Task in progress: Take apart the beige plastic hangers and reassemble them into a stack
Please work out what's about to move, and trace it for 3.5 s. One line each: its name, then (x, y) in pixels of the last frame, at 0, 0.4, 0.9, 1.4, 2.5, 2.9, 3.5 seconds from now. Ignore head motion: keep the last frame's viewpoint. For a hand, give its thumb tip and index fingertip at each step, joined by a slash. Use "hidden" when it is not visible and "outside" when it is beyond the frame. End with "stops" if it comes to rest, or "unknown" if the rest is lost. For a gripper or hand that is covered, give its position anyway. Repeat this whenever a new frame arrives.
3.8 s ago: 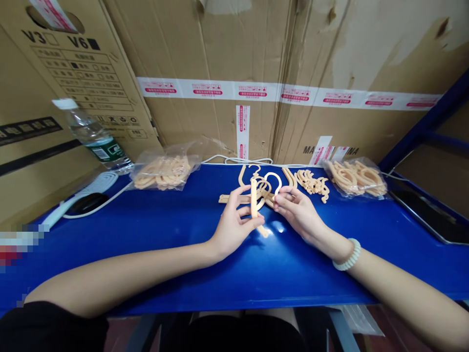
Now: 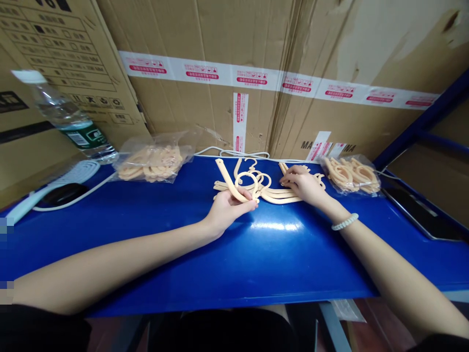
beige hanger arm: (229, 183) (229, 182) (230, 187) (236, 195) (228, 174) (234, 199) (245, 208)
beige hanger hook: (250, 177) (249, 173) (248, 190) (250, 196) (252, 157) (264, 173) (262, 182)
beige hanger arm: (284, 170) (283, 165) (281, 175) (278, 188) (288, 190) (282, 203) (278, 208)
left hand: (259, 204)/(250, 198) (260, 203)/(251, 196) (261, 206)/(256, 201) (262, 215)/(252, 211) (256, 190)/(248, 186) (230, 199)/(225, 193) (233, 205)/(239, 192)
right hand: (285, 181)/(279, 183) (303, 164)/(299, 162) (269, 199)/(268, 191) (263, 211)/(260, 209) (290, 194)/(289, 189) (296, 202)/(293, 202) (284, 206)/(282, 189)

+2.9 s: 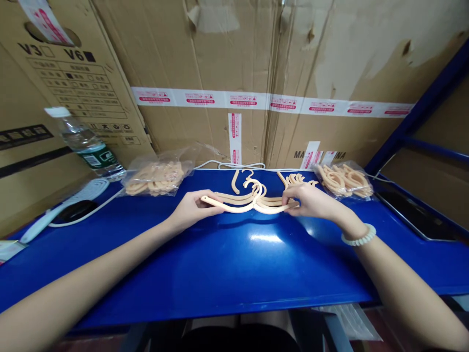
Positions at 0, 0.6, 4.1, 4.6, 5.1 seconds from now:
beige hanger arm: (229, 207) (240, 215) (229, 213) stops
beige hanger arm: (273, 209) (273, 214) (274, 220) stops
left hand: (226, 208)/(221, 202) (229, 213)/(235, 201) unknown
right hand: (288, 208)/(285, 208) (278, 213)/(275, 196) (279, 193)/(276, 189) (280, 190)/(278, 187) (265, 179)/(260, 177)

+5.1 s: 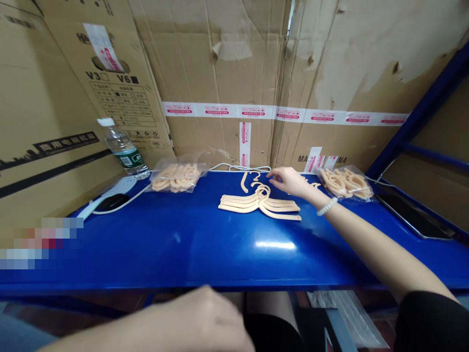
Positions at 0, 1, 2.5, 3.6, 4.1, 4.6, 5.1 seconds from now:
beige hanger arm: (243, 182) hidden (232, 204) (234, 209) (233, 198) (225, 192) (226, 192)
beige hanger hook: (256, 176) (256, 168) (269, 186) (267, 195) (261, 194) (248, 182) (251, 183)
stack of beige hangers: (260, 201) (260, 201) (260, 201) (260, 201) (260, 201) (257, 193) (258, 189)
left hand: outside (242, 184)/(244, 186) (252, 210)/(244, 213) (254, 217)/(246, 218) (254, 216)/(248, 211) (249, 203)/(240, 201) (250, 205)/(242, 202)
right hand: (272, 180)/(267, 179) (259, 170)/(256, 170) (261, 203)/(260, 204) (257, 209)/(262, 211) (257, 208)/(256, 207) (255, 227)/(252, 199) (293, 186)/(284, 187)

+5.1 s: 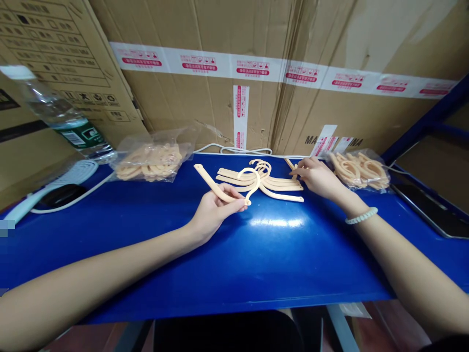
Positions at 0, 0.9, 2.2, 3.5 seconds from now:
beige hanger arm: (215, 188) (219, 189) (227, 193) (240, 193)
beige hanger hook: (252, 174) (251, 182) (252, 191) (259, 170)
beige hanger arm: (292, 167) (270, 165) (284, 202) (280, 198)
left hand: (250, 204)/(239, 198) (251, 204)/(238, 196) (257, 217)/(242, 208) (224, 193)/(226, 196)
right hand: (302, 174)/(290, 174) (284, 181)/(286, 182) (257, 220)/(259, 215) (299, 198)/(303, 200)

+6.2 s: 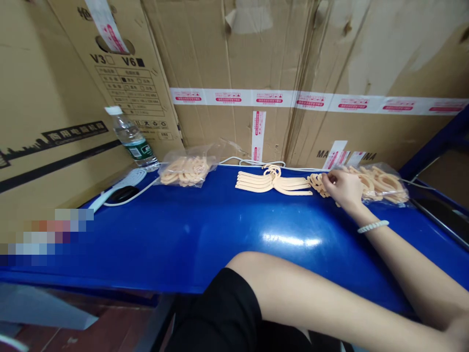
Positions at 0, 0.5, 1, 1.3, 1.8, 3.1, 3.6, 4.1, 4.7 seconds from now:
beige hanger hook: (270, 173) (270, 173) (270, 173) (273, 171) (270, 175) (271, 161) (265, 153) (267, 156) (268, 165)
small beige hanger clip: hidden hidden hidden hidden (328, 177) (311, 165) (327, 179) (321, 180) (316, 180)
right hand: (324, 175)/(327, 183) (326, 173)/(328, 181) (317, 179)/(318, 185) (308, 195)/(307, 195) (326, 179)/(325, 180) (312, 177)/(315, 177) (308, 185)/(310, 185) (303, 189)/(310, 189) (301, 191)/(309, 192)

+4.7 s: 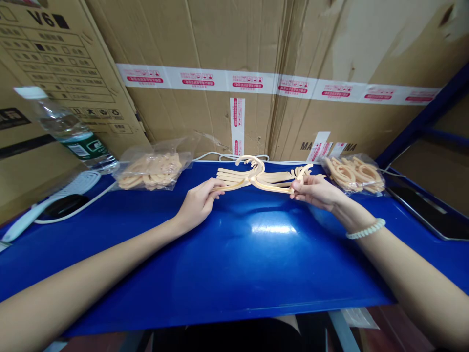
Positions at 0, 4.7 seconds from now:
beige hanger arm: (234, 186) (235, 207)
beige hanger hook: (251, 159) (251, 186)
beige hanger arm: (274, 188) (278, 208)
small beige hanger clip: (302, 174) (314, 206)

